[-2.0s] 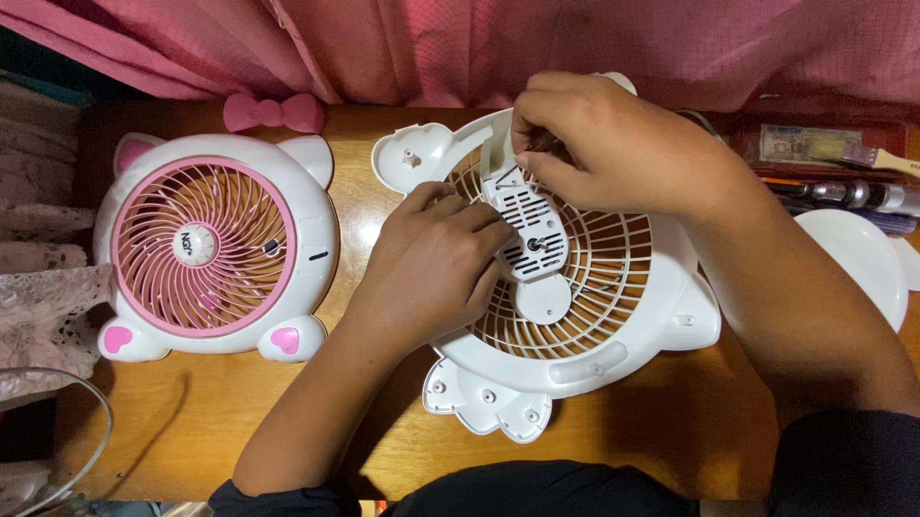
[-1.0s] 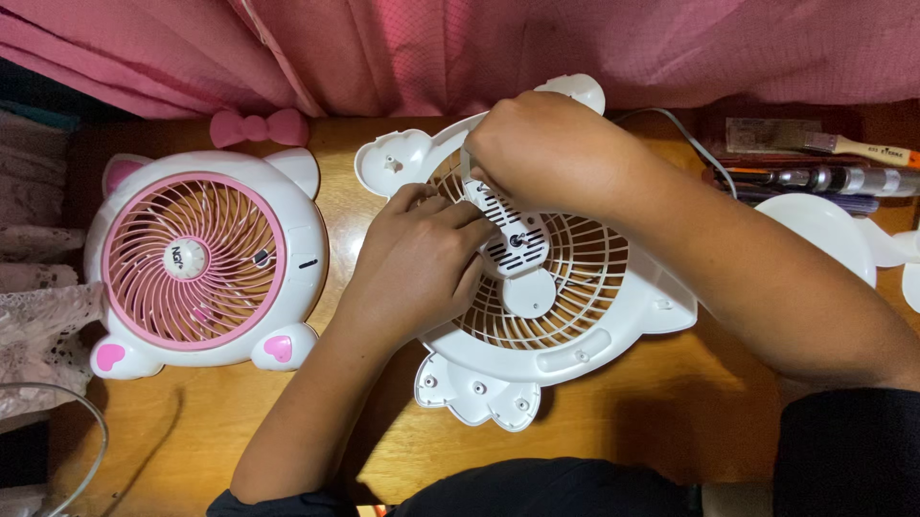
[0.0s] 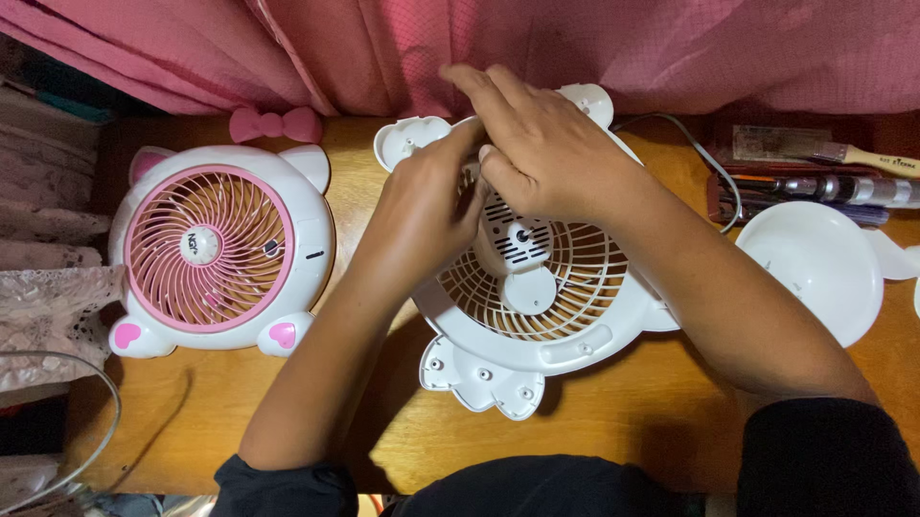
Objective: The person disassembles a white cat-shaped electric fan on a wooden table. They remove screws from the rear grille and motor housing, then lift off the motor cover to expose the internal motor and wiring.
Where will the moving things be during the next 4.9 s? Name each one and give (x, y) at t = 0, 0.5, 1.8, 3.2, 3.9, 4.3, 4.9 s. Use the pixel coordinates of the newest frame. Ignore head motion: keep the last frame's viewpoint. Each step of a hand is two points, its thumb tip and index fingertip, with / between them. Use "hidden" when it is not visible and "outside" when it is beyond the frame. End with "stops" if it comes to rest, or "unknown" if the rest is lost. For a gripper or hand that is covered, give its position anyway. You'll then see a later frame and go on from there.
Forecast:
left hand: (485, 184)/(490, 116) (486, 159)/(489, 143) (478, 172)/(490, 134) (478, 156)/(476, 145) (478, 160)/(487, 134) (489, 163)/(489, 134) (483, 161)/(483, 142)
right hand: (494, 157)/(459, 68) (487, 130)/(509, 126) (470, 163)/(495, 140) (469, 143)/(509, 130) (484, 150)/(511, 126) (483, 161)/(502, 132) (469, 151)/(506, 134)

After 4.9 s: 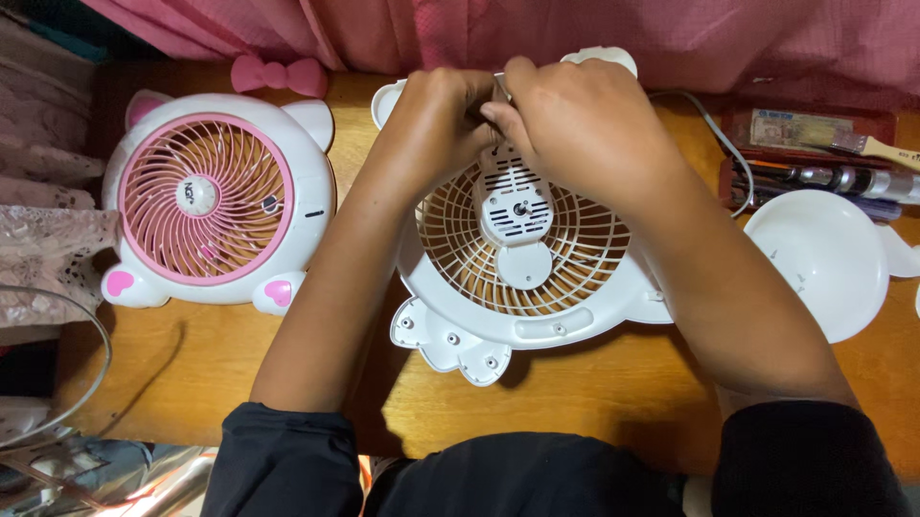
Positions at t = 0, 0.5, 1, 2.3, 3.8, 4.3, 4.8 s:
left hand: (498, 126)/(500, 106) (493, 137)/(496, 123) (505, 136)/(499, 115) (499, 146)/(494, 120) (497, 149)/(503, 102) (498, 146)/(496, 109) (494, 135)/(486, 115)
right hand: (486, 113)/(526, 97) (497, 128)/(527, 87) (507, 129)/(510, 104) (488, 143)/(499, 116) (484, 137)/(499, 106) (483, 136)/(482, 105) (492, 130)/(507, 103)

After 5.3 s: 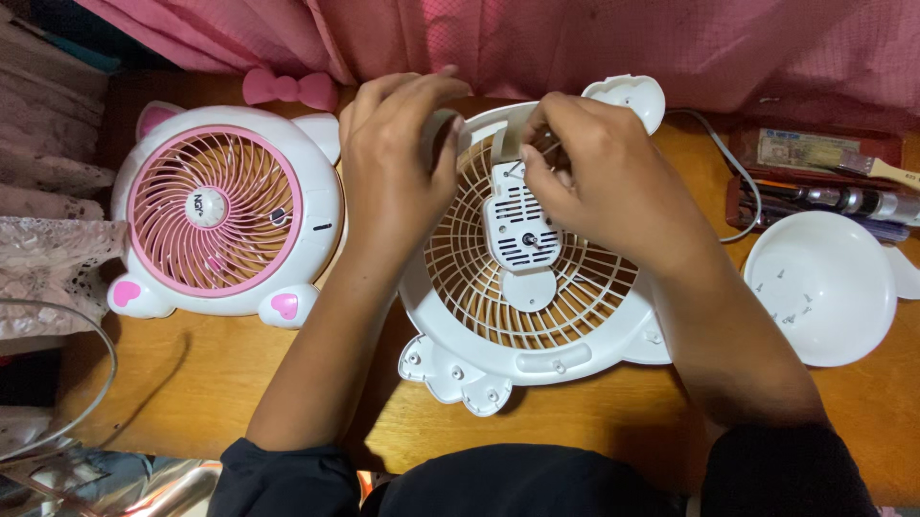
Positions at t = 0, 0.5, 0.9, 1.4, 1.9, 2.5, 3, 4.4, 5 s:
white fan rear grille with motor housing: (528, 251) (527, 250) (527, 250) (532, 224) (531, 197) stops
brown-handled screwdriver: (543, 149) (545, 150) (539, 159) (595, 211) (603, 254) (595, 267) (577, 279) (568, 267) (567, 270)
left hand: (451, 128)/(458, 92) (446, 133)/(445, 101) (467, 145)/(451, 107) (422, 133)/(420, 111) (394, 130)/(392, 107) (446, 161)/(439, 141) (503, 249)/(519, 200) stops
right hand: (526, 154)/(532, 140) (512, 156)/(551, 149) (531, 171)/(534, 148) (574, 225)/(577, 203) (592, 256)/(596, 237) (586, 271)/(595, 264) (577, 275)/(580, 254) (573, 273)/(603, 283) (598, 276)/(584, 266)

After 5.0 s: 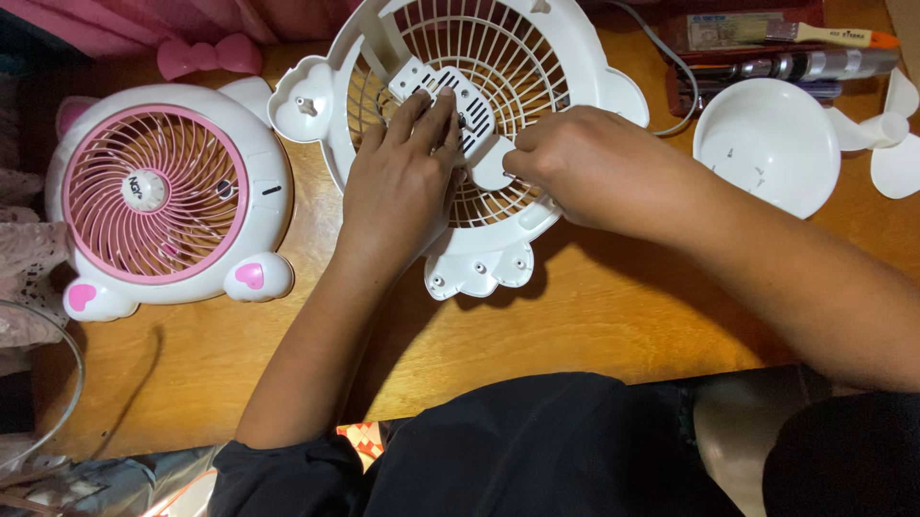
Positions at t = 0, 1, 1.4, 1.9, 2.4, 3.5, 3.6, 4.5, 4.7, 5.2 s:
brown-handled screwdriver: (513, 175) hidden hidden (523, 162) (521, 164) (527, 162) (543, 164) (539, 165) (526, 166) (530, 170)
left hand: (453, 173)/(452, 124) (434, 164)/(448, 128) (440, 166)/(447, 126) stops
right hand: (543, 174)/(529, 167) (549, 177)/(556, 185) (544, 187)/(539, 174) (515, 155)/(541, 150) (522, 158)/(549, 167) (525, 165)/(538, 145) (531, 176)/(571, 150) (530, 180)/(551, 148) (526, 166)/(556, 164) (525, 181)/(544, 151)

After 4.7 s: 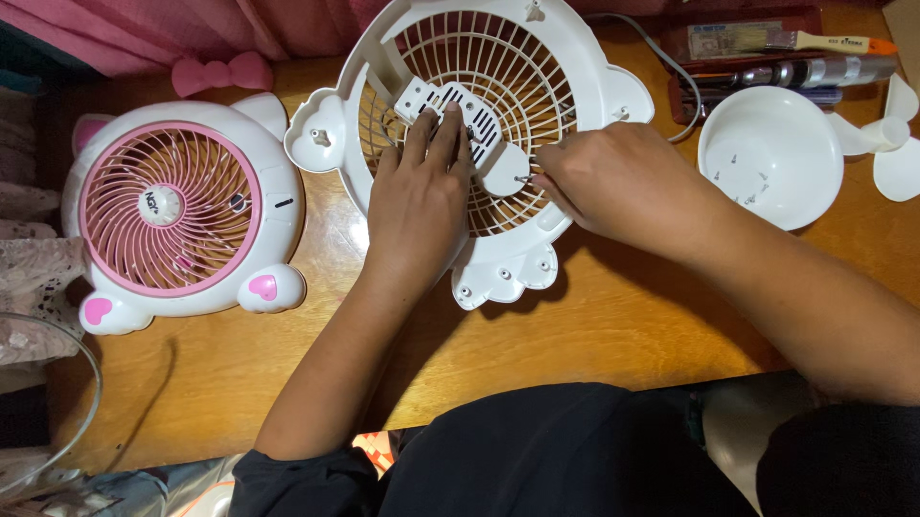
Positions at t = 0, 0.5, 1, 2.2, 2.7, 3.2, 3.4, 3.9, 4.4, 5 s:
brown-handled screwdriver: (535, 178) (539, 183) (545, 169) (549, 171) (552, 178) (555, 185) (568, 176) (652, 148) (675, 141) (873, 83)
left hand: (450, 181)/(457, 137) (452, 179)/(455, 139) (450, 179)/(455, 139) (489, 188)/(489, 181) (500, 192)/(508, 187) (491, 191)/(499, 188) (486, 188)/(493, 190) (500, 180)/(503, 179) (494, 184)/(496, 187) (633, 185)/(632, 161)
right hand: (535, 179)/(565, 176) (534, 194)/(552, 164) (555, 177)/(536, 155) (544, 172)/(557, 162) (533, 186)/(541, 169) (552, 189)/(543, 183) (560, 184)/(551, 176) (631, 159)/(623, 144) (649, 157)/(643, 142) (826, 100)/(837, 77)

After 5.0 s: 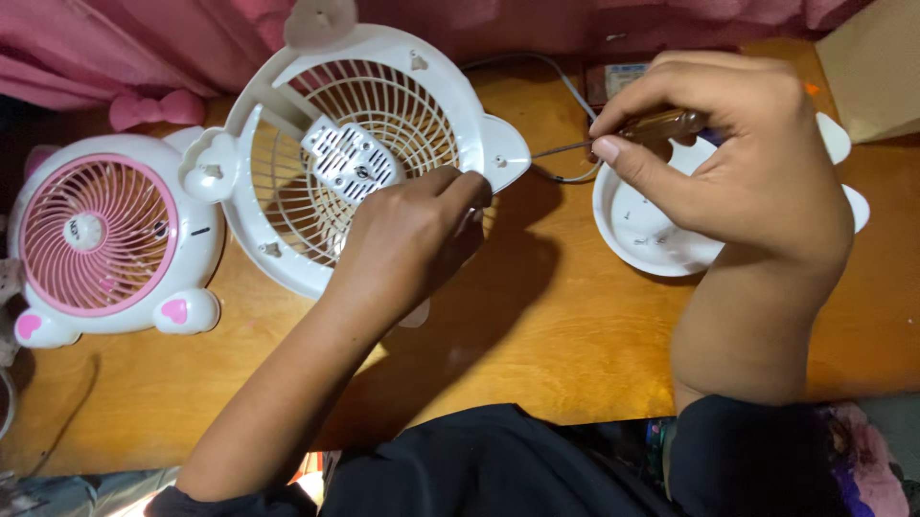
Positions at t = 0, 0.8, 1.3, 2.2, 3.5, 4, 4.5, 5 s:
brown-handled screwdriver: (644, 131) (811, 104) (786, 127) (582, 185) (378, 121) (385, 124) (379, 122) (358, 118)
left hand: (478, 222)/(473, 200) (634, 234)/(638, 216) (649, 228)/(672, 201) (407, 218)/(415, 168) (374, 227)/(303, 122) (359, 219)/(327, 134) (339, 202)/(344, 145) (339, 196)/(341, 137)
right hand: (608, 147)/(613, 125) (768, 118)/(776, 100) (748, 138)/(757, 120) (546, 194)/(550, 184) (354, 131)/(357, 118) (355, 132)/(365, 125) (348, 128)/(362, 119) (331, 129)/(341, 109)

